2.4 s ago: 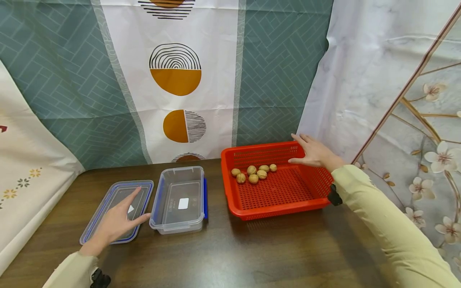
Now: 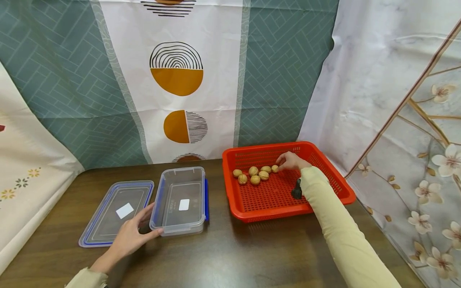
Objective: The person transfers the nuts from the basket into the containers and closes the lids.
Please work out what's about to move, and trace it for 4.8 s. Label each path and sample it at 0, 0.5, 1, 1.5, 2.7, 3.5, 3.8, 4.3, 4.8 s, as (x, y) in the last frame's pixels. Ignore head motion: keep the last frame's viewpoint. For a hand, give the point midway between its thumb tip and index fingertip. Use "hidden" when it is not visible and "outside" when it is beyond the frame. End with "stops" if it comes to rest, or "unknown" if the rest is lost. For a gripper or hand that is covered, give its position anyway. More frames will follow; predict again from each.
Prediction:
walnut: (275, 168) (274, 170) (274, 159) (260, 156) (175, 204) (168, 217) (167, 218) (164, 221) (164, 221)
right hand: (275, 167) (272, 170) (273, 160) (256, 158) (173, 206) (166, 219) (165, 220) (162, 220) (165, 194)

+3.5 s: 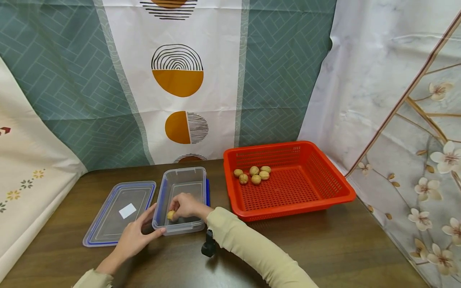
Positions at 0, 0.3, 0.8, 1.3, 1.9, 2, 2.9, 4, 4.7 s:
walnut: (266, 169) (266, 169) (266, 169) (266, 169) (266, 169) (266, 169) (266, 169) (267, 168) (253, 153)
right hand: (169, 217) (168, 219) (165, 219) (168, 193) (223, 158) (231, 155) (264, 166) (265, 168) (249, 154)

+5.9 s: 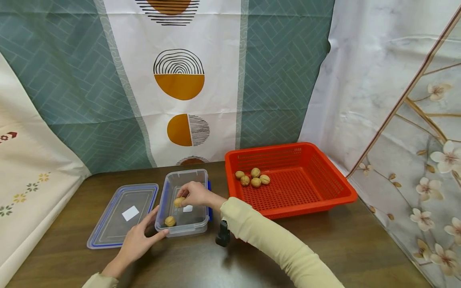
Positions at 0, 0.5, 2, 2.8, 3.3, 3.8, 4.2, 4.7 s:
walnut: (179, 202) (177, 208) (173, 211) stops
walnut: (265, 179) (265, 179) (265, 179) (265, 179) (265, 179) (265, 179) (265, 176) (260, 166)
right hand: (176, 203) (174, 210) (186, 174) (255, 161) (263, 173) (263, 179) (263, 175) (259, 167)

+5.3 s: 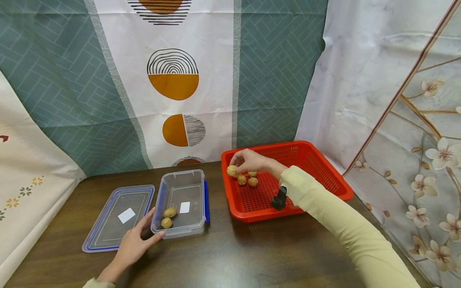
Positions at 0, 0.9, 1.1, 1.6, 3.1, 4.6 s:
walnut: (233, 170) (178, 201) (175, 209) (174, 221) stops
right hand: (230, 171) (177, 203) (173, 211) (174, 222) (216, 161) (248, 172)

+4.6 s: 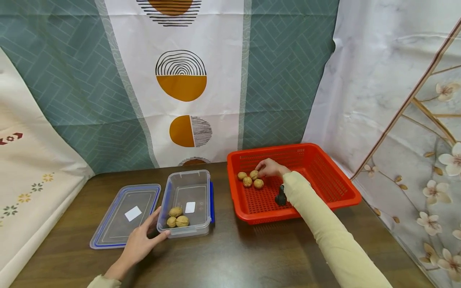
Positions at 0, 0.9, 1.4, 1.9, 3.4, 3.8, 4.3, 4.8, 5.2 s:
walnut: (254, 174) (254, 164) (237, 161) (199, 181) (187, 210) stops
right hand: (254, 174) (255, 163) (236, 161) (199, 179) (186, 208) (185, 205) (204, 172) (248, 163) (258, 176)

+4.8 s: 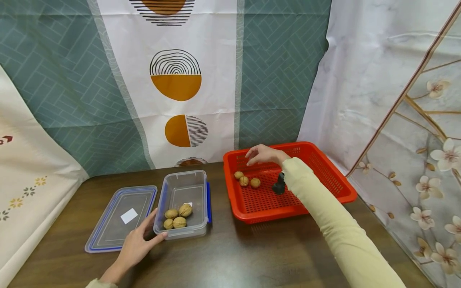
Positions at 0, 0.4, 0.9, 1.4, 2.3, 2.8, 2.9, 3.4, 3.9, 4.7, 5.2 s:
walnut: (255, 182) (255, 182) (254, 182) (254, 181) (201, 167) (178, 181) (178, 184) (174, 198) stops
right hand: (244, 162) (255, 175) (253, 181) (252, 179) (200, 166) (177, 181) (177, 184) (171, 199) (171, 200) (214, 154) (239, 164)

